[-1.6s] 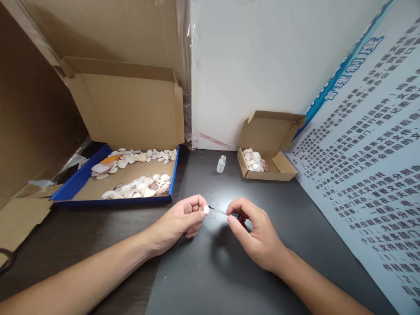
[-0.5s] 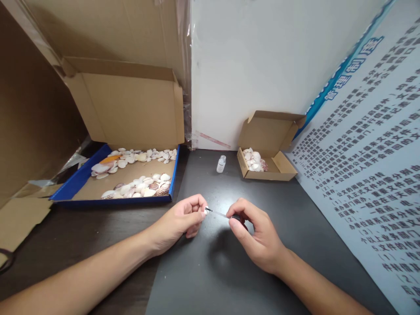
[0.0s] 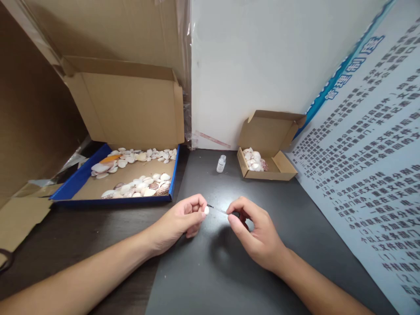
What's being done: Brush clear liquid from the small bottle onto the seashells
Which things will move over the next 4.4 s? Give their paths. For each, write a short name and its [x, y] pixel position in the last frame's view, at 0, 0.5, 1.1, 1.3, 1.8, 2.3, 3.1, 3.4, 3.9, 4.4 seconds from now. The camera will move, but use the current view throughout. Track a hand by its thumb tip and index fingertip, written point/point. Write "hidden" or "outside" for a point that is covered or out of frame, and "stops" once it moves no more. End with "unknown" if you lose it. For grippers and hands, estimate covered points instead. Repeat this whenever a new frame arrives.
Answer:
small white seashell: [206, 210] [205, 209] [204, 209] [203, 208] [203, 207] [207, 202] [206, 202] [208, 205] [210, 208] [210, 210]
left hand: [212, 213]/[203, 214] [207, 211]/[201, 212] [204, 209]/[202, 211] [205, 210]/[203, 212] [205, 208]/[203, 208] [206, 204]/[203, 205] [207, 206]/[205, 206] [210, 208]/[207, 210] [214, 209]/[208, 212] [215, 210]/[208, 214]
right hand: [230, 218]/[229, 221] [230, 219]/[228, 222] [231, 219]/[230, 221] [231, 222]/[231, 224] [231, 216]/[228, 217] [235, 212]/[232, 209] [232, 216]/[230, 214] [233, 216]/[232, 215] stops

